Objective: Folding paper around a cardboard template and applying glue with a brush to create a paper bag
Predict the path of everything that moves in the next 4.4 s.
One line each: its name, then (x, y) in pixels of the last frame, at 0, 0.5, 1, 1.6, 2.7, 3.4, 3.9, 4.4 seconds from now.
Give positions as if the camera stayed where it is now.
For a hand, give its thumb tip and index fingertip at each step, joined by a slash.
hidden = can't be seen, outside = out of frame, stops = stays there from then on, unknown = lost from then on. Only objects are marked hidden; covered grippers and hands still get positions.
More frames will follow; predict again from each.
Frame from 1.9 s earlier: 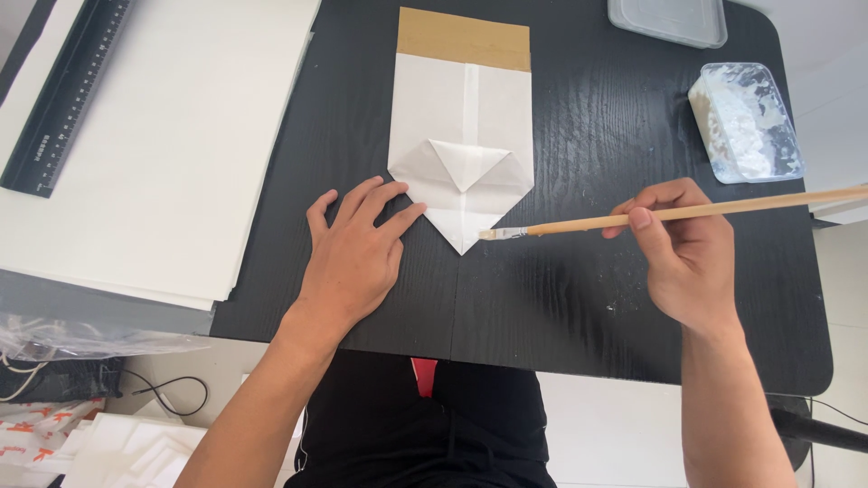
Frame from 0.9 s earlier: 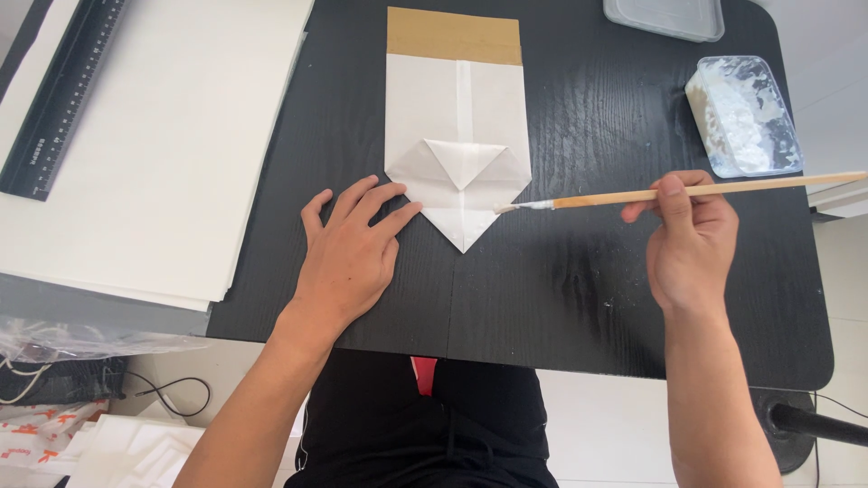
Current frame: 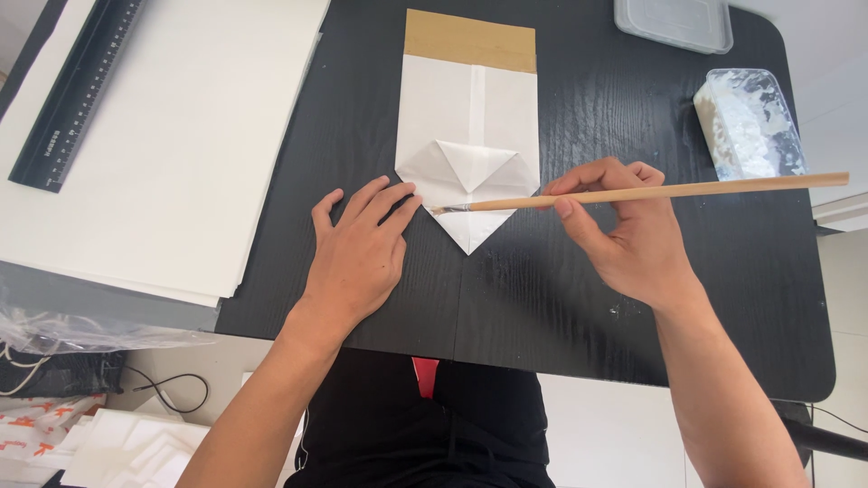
long wooden glue brush: (640, 194) (653, 184) (632, 139) (631, 122) (611, 119) (633, 105) (628, 108) (627, 114)
right hand: (558, 196)/(553, 191) (580, 184)/(569, 180) (539, 168)/(536, 170) (533, 157)/(534, 167) (520, 154)/(518, 173) (532, 143)/(521, 157) (527, 141)/(516, 154) (526, 145)/(513, 157)

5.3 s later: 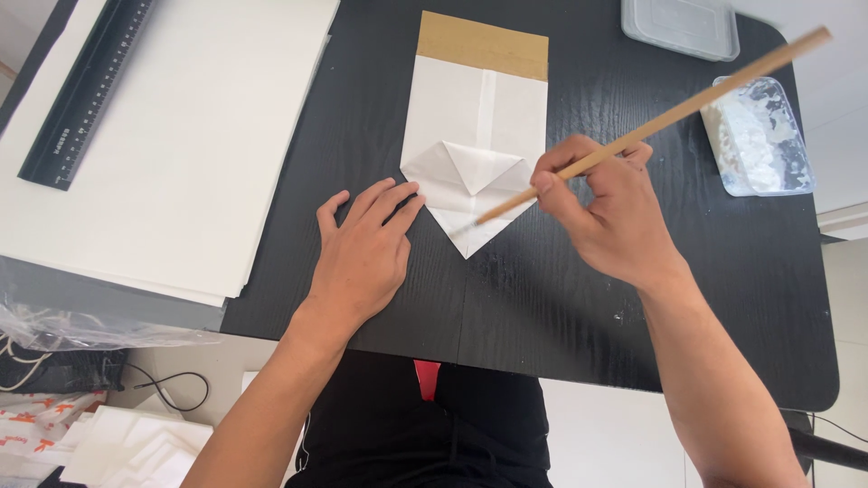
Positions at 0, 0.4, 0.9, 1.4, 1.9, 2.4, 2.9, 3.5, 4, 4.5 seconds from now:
long wooden glue brush: (640, 134) (627, 140) (618, 144) (623, 150) (645, 158) (632, 163) (675, 168) (679, 173) (688, 231) (715, 259)
left hand: (393, 232)/(420, 206) (392, 233)/(420, 207) (393, 232)/(420, 206) (393, 232)/(420, 207) (394, 232)/(420, 207) (393, 232)/(421, 207) (395, 232)/(421, 207) (393, 232)/(422, 207) (393, 235)/(425, 210) (399, 237)/(437, 225)
right hand: (540, 173)/(530, 182) (526, 165)/(519, 174) (522, 170)/(518, 175) (524, 176)/(520, 183) (537, 180)/(528, 190) (527, 179)/(521, 184) (556, 197)/(549, 207) (557, 187)/(549, 194) (612, 220)/(607, 219) (644, 237)/(650, 239)

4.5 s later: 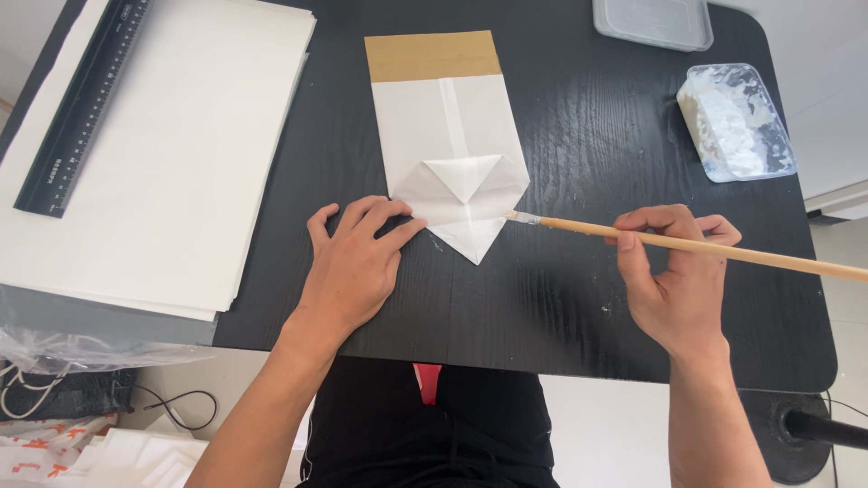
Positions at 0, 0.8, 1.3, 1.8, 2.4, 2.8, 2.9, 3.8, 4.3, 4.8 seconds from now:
long wooden glue brush: (689, 245) (679, 261) (655, 281) (639, 308) (626, 306) (632, 307) (648, 315) (683, 329) (796, 219) (837, 186)
right hand: (619, 228)/(626, 230) (609, 242)/(614, 243) (600, 257)/(601, 260) (590, 275)/(588, 283) (551, 265)/(551, 260) (554, 272)/(550, 272) (566, 277)/(560, 277) (600, 279)/(600, 286) (777, 205)/(777, 201) (833, 184)/(841, 187)

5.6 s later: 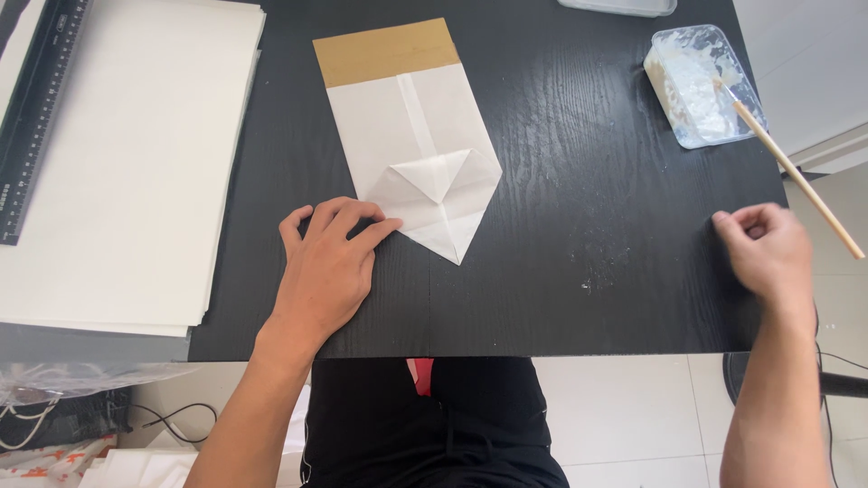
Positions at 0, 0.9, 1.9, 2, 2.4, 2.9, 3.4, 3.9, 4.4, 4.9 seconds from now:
long wooden glue brush: (789, 167) (789, 167) (789, 167) (789, 167) (789, 167) (789, 167) (789, 167) (789, 167) (782, 148) (762, 143)
white paper bag around cardboard template: (410, 137) (423, 207) stops
left hand: (356, 245)/(395, 231) (374, 282)/(393, 308) (416, 304)/(436, 317) (415, 304)/(434, 318) (418, 299)/(436, 307) (415, 276)/(431, 267) (419, 280)/(439, 272) (425, 284)/(440, 274) (416, 276)/(447, 262) (416, 246)/(423, 212)
right hand: (718, 218)/(726, 230) (456, 361)/(464, 325) (454, 354)/(465, 349) (456, 352)/(465, 354) (460, 349)/(474, 357) (460, 355)/(476, 351) (465, 354)/(481, 346) (756, 187)/(805, 164) (770, 155)/(780, 158) (765, 141)/(808, 112)

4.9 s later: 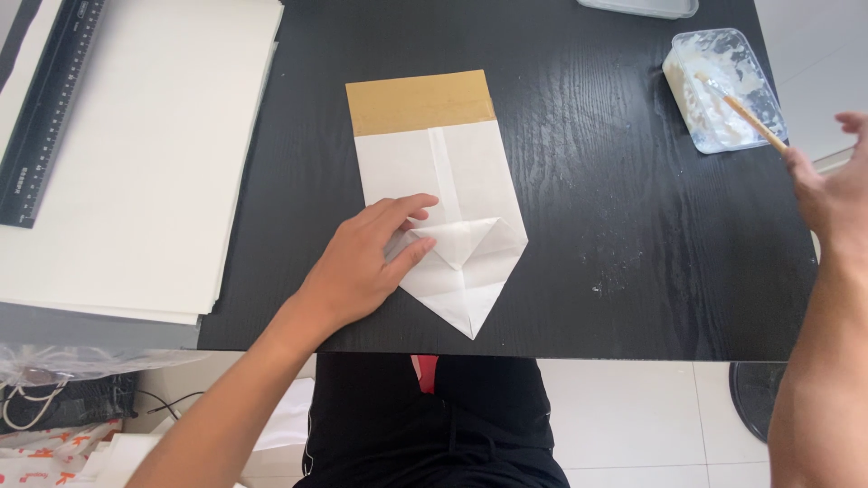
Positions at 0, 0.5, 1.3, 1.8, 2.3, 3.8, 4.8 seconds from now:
white paper bag around cardboard template: (437, 198) (437, 202) (440, 213) (439, 221) (440, 221) (453, 142) (455, 145)
left hand: (429, 243)/(436, 209) (433, 236)/(434, 222) (441, 264)/(434, 247) (449, 276)/(438, 261) (448, 270)/(451, 244) (434, 179)/(455, 170) (414, 211)/(439, 228)
right hand: (787, 147)/(834, 120) (474, 228)/(470, 223) (466, 347)/(470, 300) (467, 351)/(470, 364) (469, 323)/(475, 324) (465, 199)/(467, 179) (463, 200)/(472, 151)

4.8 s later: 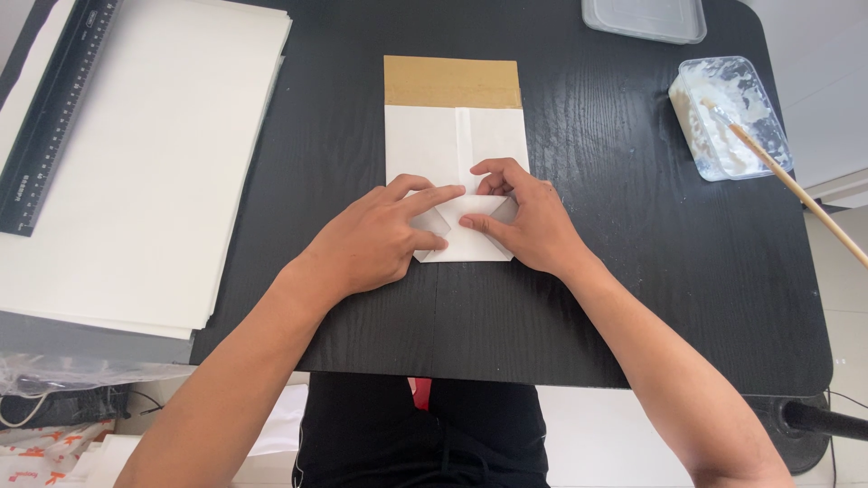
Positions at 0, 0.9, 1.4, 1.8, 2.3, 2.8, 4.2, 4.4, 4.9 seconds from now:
left hand: (414, 233)/(439, 250) (415, 234)/(460, 241) (401, 224)/(444, 238) (402, 224)/(447, 234) (405, 221)/(448, 235) (399, 231)/(453, 232) (445, 291)/(464, 240) (457, 249)/(479, 218) (468, 223)/(460, 219)
right hand: (463, 223)/(474, 174) (463, 223)/(476, 173) (464, 224)/(475, 174) (472, 242)/(477, 168) (497, 256)/(502, 175) (434, 330)/(468, 252) (442, 338)/(471, 256) stops

